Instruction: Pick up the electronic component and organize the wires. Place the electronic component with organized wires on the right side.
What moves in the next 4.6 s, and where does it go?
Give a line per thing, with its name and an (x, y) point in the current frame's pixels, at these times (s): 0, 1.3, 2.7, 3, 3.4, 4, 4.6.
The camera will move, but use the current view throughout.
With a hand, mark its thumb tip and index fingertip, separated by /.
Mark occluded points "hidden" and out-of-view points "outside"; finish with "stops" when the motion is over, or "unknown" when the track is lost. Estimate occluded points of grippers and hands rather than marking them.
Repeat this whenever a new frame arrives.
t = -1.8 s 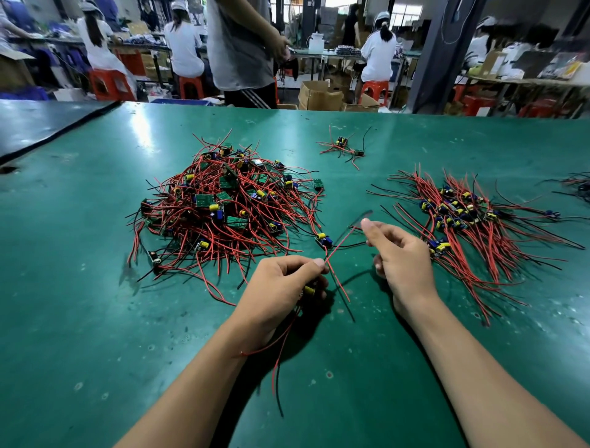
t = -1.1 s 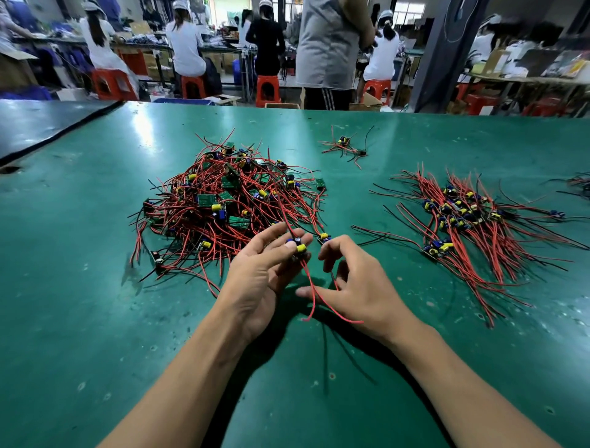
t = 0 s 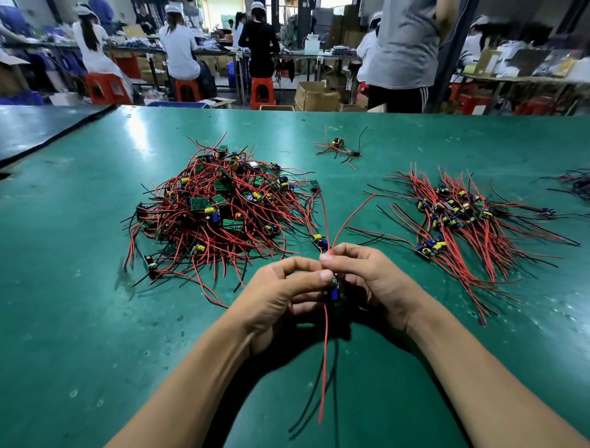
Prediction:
small circuit board with red and black wires: (335, 289) (315, 299) (320, 300) (321, 303) (319, 303) (312, 279) (325, 245)
left hand: (332, 282)/(327, 274) (330, 284)/(333, 290) (330, 285)/(335, 292) (332, 288)/(337, 293) (331, 287)/(334, 292) (311, 254)/(325, 271) (290, 228)/(310, 225)
right hand: (315, 265)/(327, 263) (374, 220)/(380, 237) (351, 233)/(343, 245) (365, 226)/(364, 240) (369, 225)/(374, 240) (362, 218)/(350, 234) (316, 255)/(328, 250)

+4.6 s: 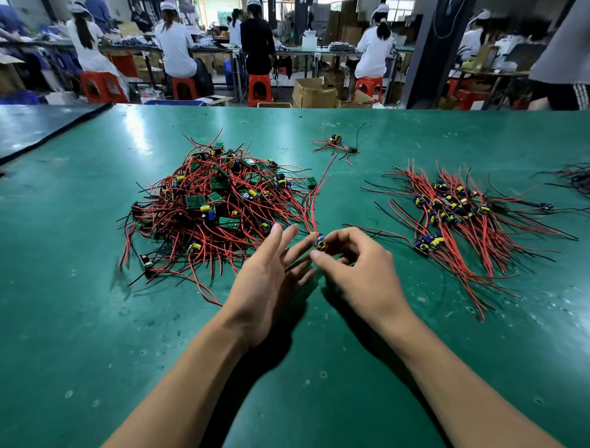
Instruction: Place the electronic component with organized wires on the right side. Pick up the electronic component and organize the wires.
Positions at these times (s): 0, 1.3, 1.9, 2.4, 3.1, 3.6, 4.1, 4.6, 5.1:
small circuit board with red and black wires: (320, 243) (409, 233) stops
small circuit board with red and black wires: (319, 239) (319, 239) (305, 249) (331, 266) (292, 267) (304, 287) (306, 296) stops
left hand: (285, 226)/(305, 223) (335, 281)/(338, 257) (313, 277)/(318, 262) (299, 275)/(312, 260) (294, 252)/(312, 262) (312, 267)/(323, 273) (315, 275)/(322, 283) (311, 275)/(320, 282) (312, 269)/(320, 278)
right hand: (312, 253)/(324, 248) (338, 248)/(338, 244) (320, 274)/(318, 274) (324, 269)/(328, 263) (315, 249)/(308, 246) (313, 254)/(313, 253) (333, 233)/(336, 236) (342, 233)/(338, 234) (315, 242)/(307, 263)

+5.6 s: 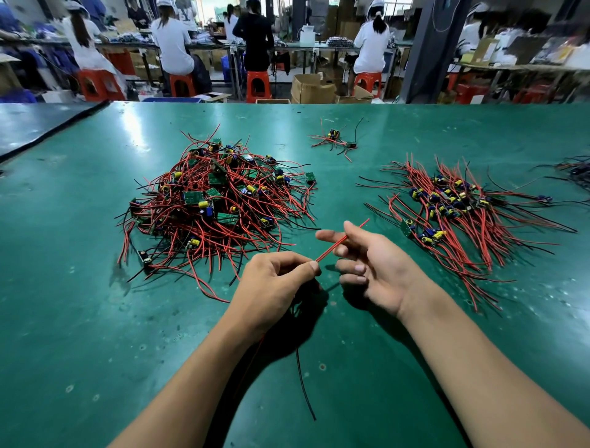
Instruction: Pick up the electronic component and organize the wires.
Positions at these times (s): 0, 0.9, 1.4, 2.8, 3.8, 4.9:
small circuit board with red and black wires: (304, 292) (300, 285) (301, 288) (313, 240) (319, 288) (304, 288)
left hand: (316, 266)/(320, 275) (308, 259)/(315, 270) (313, 263)/(317, 277) (299, 242)/(309, 240) (330, 265)/(329, 270) (317, 268)/(320, 280)
right hand: (342, 224)/(317, 236) (313, 235)/(302, 248) (355, 214)/(334, 224) (329, 231)/(331, 262) (309, 238)/(309, 253) (361, 212)/(367, 224)

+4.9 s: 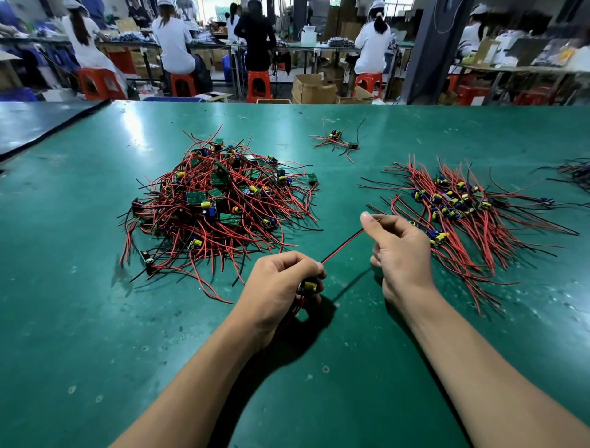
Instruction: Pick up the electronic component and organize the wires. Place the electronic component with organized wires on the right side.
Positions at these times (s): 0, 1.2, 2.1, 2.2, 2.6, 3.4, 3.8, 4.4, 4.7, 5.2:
small circuit board with red and black wires: (308, 289) (316, 295) (325, 246) (347, 234) (397, 227) stops
small circuit board with red and black wires: (312, 178) (312, 178) (312, 178) (312, 178) (312, 178) (312, 178) (312, 178) (307, 218) (314, 231) (321, 237)
left hand: (321, 268)/(324, 280) (331, 277)/(333, 285) (285, 222)/(313, 229) (285, 223)/(314, 230) (286, 226)/(325, 246) (289, 237)/(300, 242) (275, 239)/(284, 239) (271, 242)/(280, 240) (273, 245)/(281, 241) (293, 265)/(304, 254)
right hand: (365, 213)/(370, 224) (364, 212)/(363, 234) (314, 252)/(321, 242) (343, 238)/(349, 228) (347, 248)/(352, 239) (333, 227)/(333, 230) (296, 212)/(302, 196) (289, 277)/(280, 251) (281, 281)/(284, 266) (309, 240)/(318, 225)

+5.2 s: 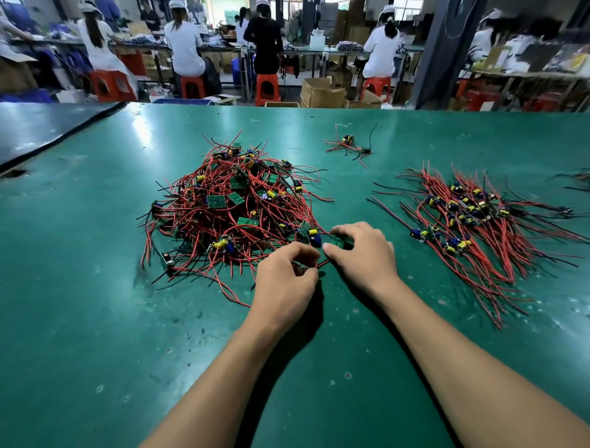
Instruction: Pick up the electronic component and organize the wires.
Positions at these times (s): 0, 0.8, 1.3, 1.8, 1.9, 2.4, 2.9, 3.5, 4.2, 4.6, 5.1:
small circuit board with red and black wires: (337, 242) (330, 256) (340, 267) (344, 261) (341, 261) (333, 266) (338, 285) (335, 296) (333, 299) (331, 299) (329, 293)
left hand: (312, 271)/(323, 259) (288, 260)/(297, 249) (338, 262)/(331, 256) (314, 260)/(316, 243) (310, 253)/(313, 232) (339, 269)/(342, 257) (341, 270)/(349, 276) (346, 277)/(353, 283) (349, 279)/(356, 286) (348, 283)/(354, 290) (342, 277)/(348, 285)
right hand: (325, 245)/(334, 230) (334, 254)/(327, 246) (335, 248)/(328, 252) (341, 239)/(340, 243) (339, 241)/(338, 244) (335, 244)/(337, 250) (335, 249)/(338, 265) (352, 231)/(346, 250) (372, 227)/(391, 239) (380, 224)/(395, 238) (368, 226)/(373, 237)

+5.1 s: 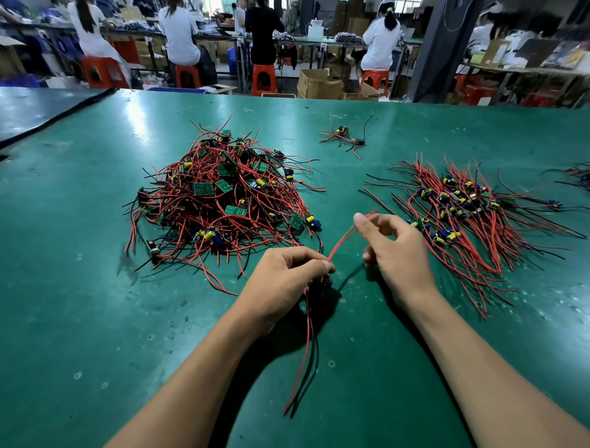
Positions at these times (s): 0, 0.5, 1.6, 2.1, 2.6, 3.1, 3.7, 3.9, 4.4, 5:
small circuit board with red and black wires: (316, 282) (316, 283) (318, 292) (311, 262) (310, 243) (323, 229) (339, 256) (337, 255) (324, 277) (319, 282)
left hand: (330, 266)/(334, 274) (329, 266)/(336, 273) (335, 275)/(342, 280) (309, 236)/(323, 245) (306, 232)/(306, 232) (311, 251)/(318, 225) (333, 265)/(315, 263) (337, 266)/(325, 257) (340, 268)/(338, 264) (328, 268)/(330, 269)
right hand: (356, 215)/(362, 227) (335, 228)/(330, 242) (369, 212)/(373, 232) (373, 202)/(349, 226) (310, 268)/(312, 261) (331, 227)/(322, 244) (331, 232)/(323, 250) (332, 234)/(327, 244) (321, 247)/(317, 246) (338, 237)/(326, 238)

